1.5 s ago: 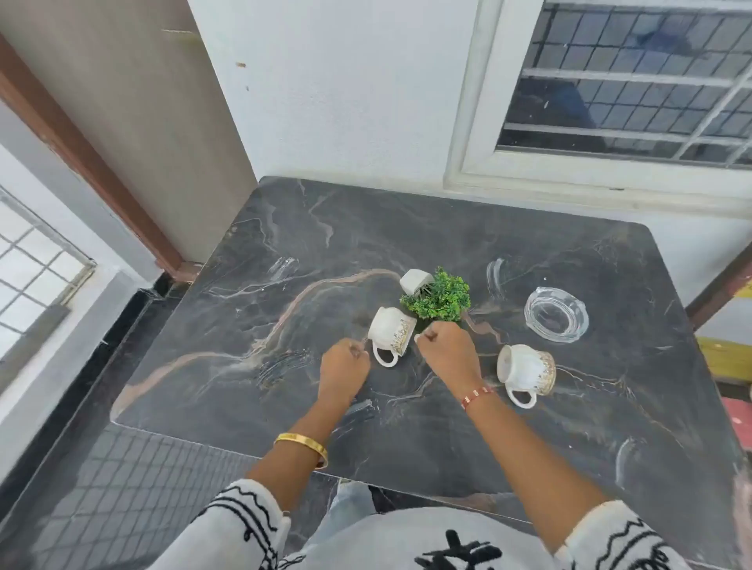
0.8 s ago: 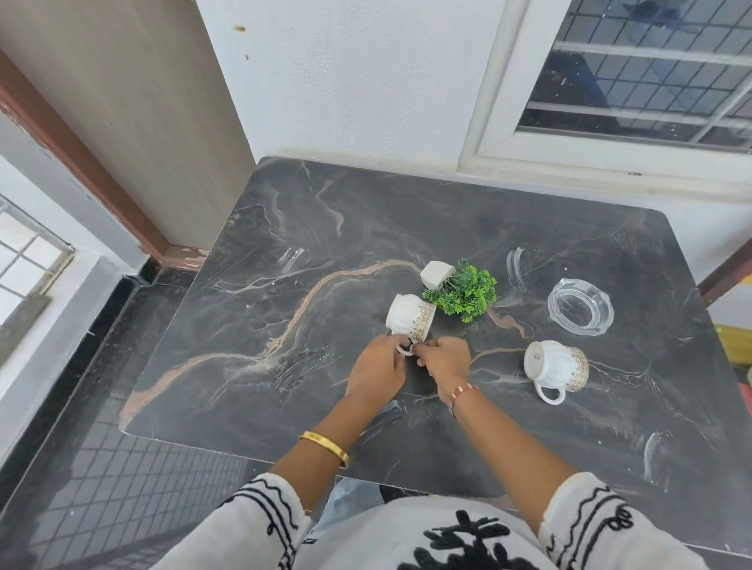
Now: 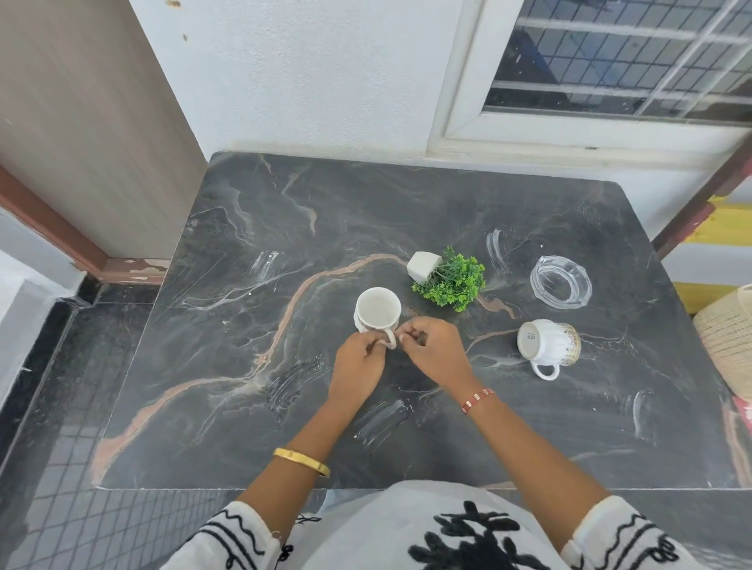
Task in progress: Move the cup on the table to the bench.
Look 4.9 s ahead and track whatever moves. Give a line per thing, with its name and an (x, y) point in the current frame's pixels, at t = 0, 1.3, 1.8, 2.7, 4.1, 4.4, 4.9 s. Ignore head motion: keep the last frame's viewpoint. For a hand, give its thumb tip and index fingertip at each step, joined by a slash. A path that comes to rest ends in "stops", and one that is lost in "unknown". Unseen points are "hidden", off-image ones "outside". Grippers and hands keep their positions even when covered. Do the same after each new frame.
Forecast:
white cup with gold pattern: (377, 313) (497, 347) (496, 347) (614, 375) outside outside outside
white cup with gold pattern: (549, 343) (547, 345) (530, 344) (642, 392) outside outside outside
left hand: (377, 343)/(392, 342) (497, 371)/(512, 385) (496, 367)/(512, 385) (613, 397)/(628, 420) outside outside outside
right hand: (403, 336)/(396, 337) (555, 373)/(571, 380) (559, 367)/(562, 365) (663, 411)/(661, 426) outside outside outside

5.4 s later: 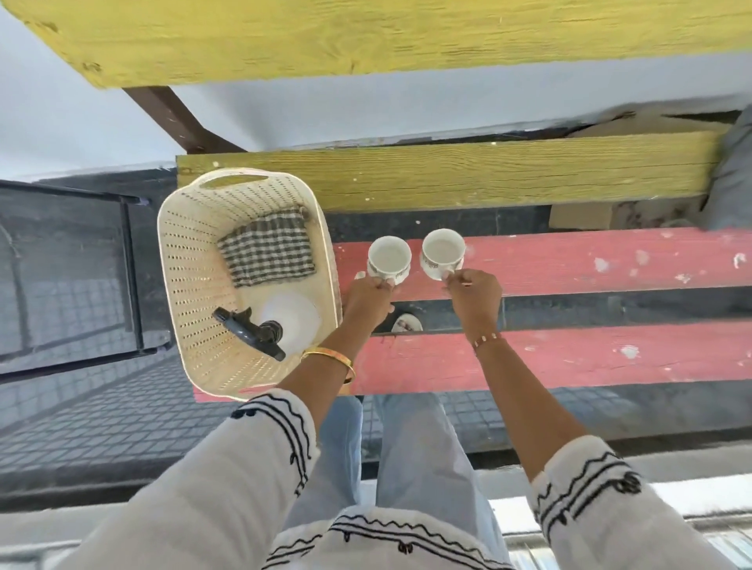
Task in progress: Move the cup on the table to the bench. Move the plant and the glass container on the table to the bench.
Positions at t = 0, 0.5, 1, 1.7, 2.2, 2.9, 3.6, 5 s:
white cup with gold pattern: (389, 260) (390, 274) stops
white cup with gold pattern: (443, 253) (442, 272) stops
left hand: (388, 279)/(389, 292) (385, 307)/(382, 311) (354, 332)/(375, 317) outside outside outside outside outside
right hand: (448, 276)/(447, 288) (448, 309)/(445, 318) (413, 320)/(410, 309) outside outside outside outside outside

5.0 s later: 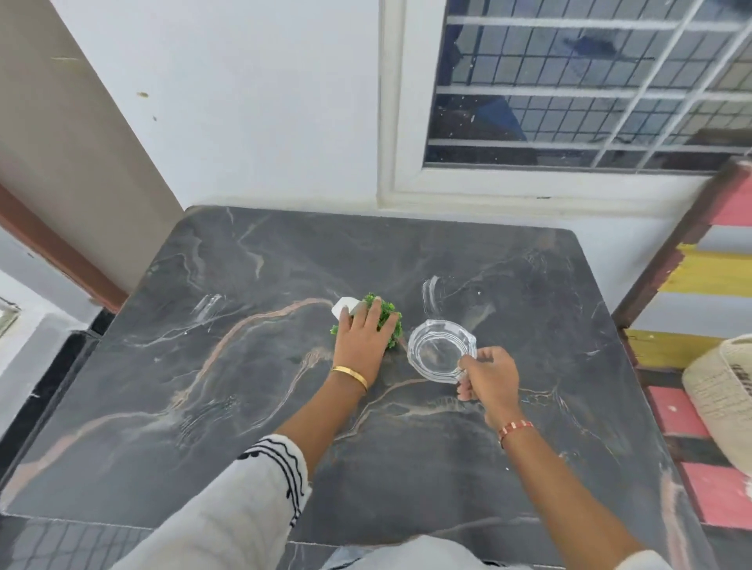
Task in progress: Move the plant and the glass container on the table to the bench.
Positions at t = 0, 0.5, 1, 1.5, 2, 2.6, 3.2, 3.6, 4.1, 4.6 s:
small green plant in white pot: (370, 320) (381, 318) (382, 349) (419, 344) (458, 364) (705, 430) outside outside outside outside
clear glass container: (441, 350) (441, 365) (443, 361) (464, 373) (509, 399) outside outside outside outside outside
left hand: (375, 343)/(390, 310) (368, 318)/(374, 312) (390, 343)/(359, 315) (434, 384)/(408, 331) (464, 394)/(451, 367) (742, 468)/(706, 437) outside outside outside outside
right hand: (466, 364)/(471, 356) (461, 377)/(472, 369) (465, 373)/(473, 366) (485, 388)/(494, 380) (536, 420)/(543, 411) outside outside outside outside outside

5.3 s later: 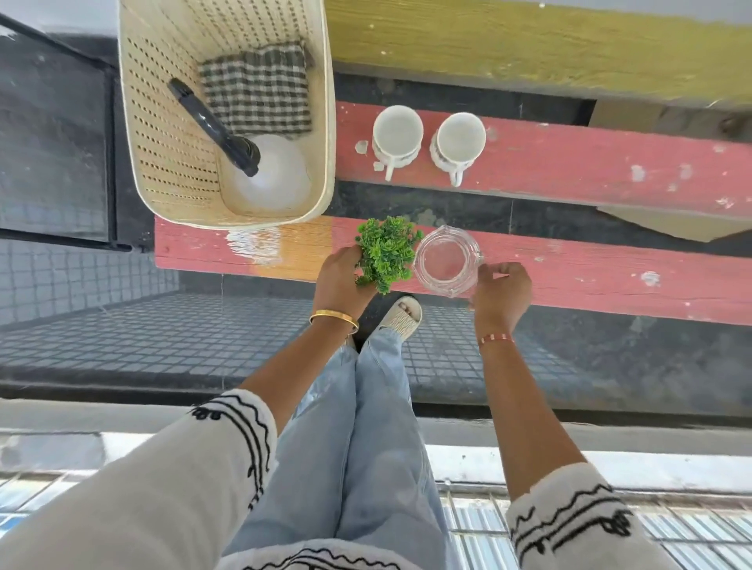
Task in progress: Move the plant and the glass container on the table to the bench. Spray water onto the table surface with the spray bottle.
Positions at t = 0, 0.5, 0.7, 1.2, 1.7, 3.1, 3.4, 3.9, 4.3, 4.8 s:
small green plant in white pot: (387, 251) (372, 249) (377, 255) (379, 272) (379, 272) (379, 272) (379, 272) (379, 272) hidden hidden
white spray bottle with black trigger: (262, 168) (262, 168) (262, 168) (262, 168) (262, 168) (250, 165) (232, 142) outside outside outside
left hand: (376, 279)/(370, 262) (374, 282)/(363, 250) (379, 289)/(370, 251) (344, 289)/(354, 253) (281, 314)/(304, 268) (145, 178)/(156, 150) (103, 172)/(123, 145) outside outside outside
right hand: (484, 263)/(485, 268) (380, 244)/(385, 235) (386, 256)/(385, 241) (402, 275)/(402, 244) (342, 276)/(353, 239) (229, 146)/(229, 147) (175, 84)/(181, 100) unknown

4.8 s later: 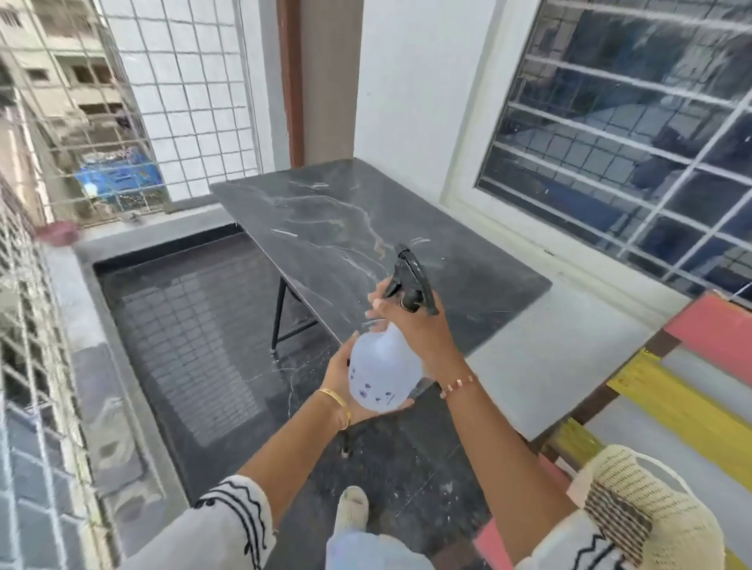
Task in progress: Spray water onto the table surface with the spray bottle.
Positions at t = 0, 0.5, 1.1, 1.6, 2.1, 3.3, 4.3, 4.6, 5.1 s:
white spray bottle with black trigger: (388, 358) (333, 267) (305, 238) (306, 222) (315, 202) (314, 216) (316, 214) (331, 219) (334, 219)
left hand: (362, 335)/(400, 351) (302, 252)/(325, 272) (277, 199)/(281, 200) (297, 183)/(298, 184) (301, 179)/(303, 178) (305, 183)/(311, 183) (300, 182)/(305, 182) (312, 183)/(318, 184) (326, 187)/(335, 186)
right hand: (375, 304)/(376, 294) (334, 220)/(333, 219) (308, 203)/(307, 199) (312, 188)/(312, 187) (317, 171)/(315, 166) (315, 187)/(314, 185) (319, 189)/(323, 186) (337, 198)/(338, 191) (341, 188)/(343, 189)

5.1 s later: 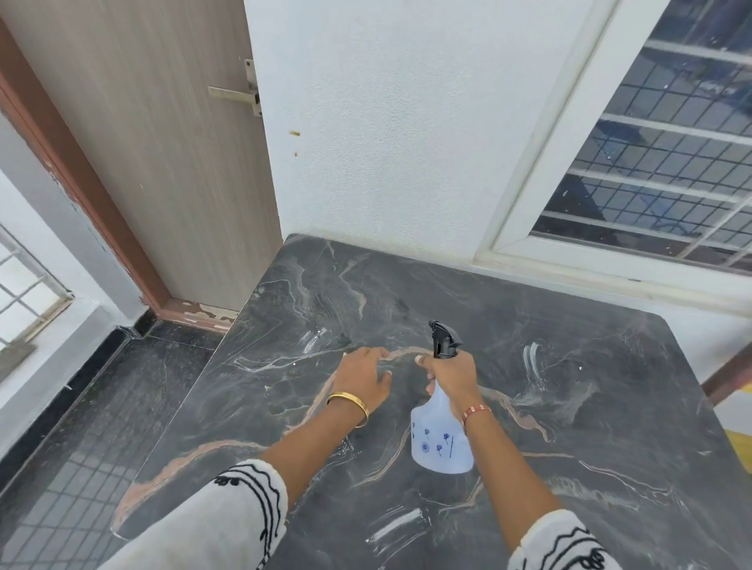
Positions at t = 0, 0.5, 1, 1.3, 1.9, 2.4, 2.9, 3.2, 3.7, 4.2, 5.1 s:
white spray bottle with black trigger: (442, 421) (467, 433) (525, 456) (567, 475) (630, 491) (617, 518) (551, 543) (466, 565) outside outside outside
left hand: (387, 370)/(386, 351) (418, 375)/(401, 341) (476, 395)/(452, 361) (522, 411)/(500, 378) (587, 438)/(564, 404) (578, 442)/(559, 416) (469, 437)/(454, 414) (357, 452)/(340, 426) (282, 513)/(267, 481) (286, 508)/(270, 478) (409, 539)/(391, 497)
right hand: (417, 360)/(428, 364) (462, 365)/(467, 368) (532, 385)/(537, 391) (576, 401)/(584, 415) (644, 420)/(647, 427) (634, 441)/(629, 451) (526, 476)/(529, 471) (425, 508)/(430, 492) (343, 535)/(373, 549) (345, 560)/outside (469, 556)/(484, 565)

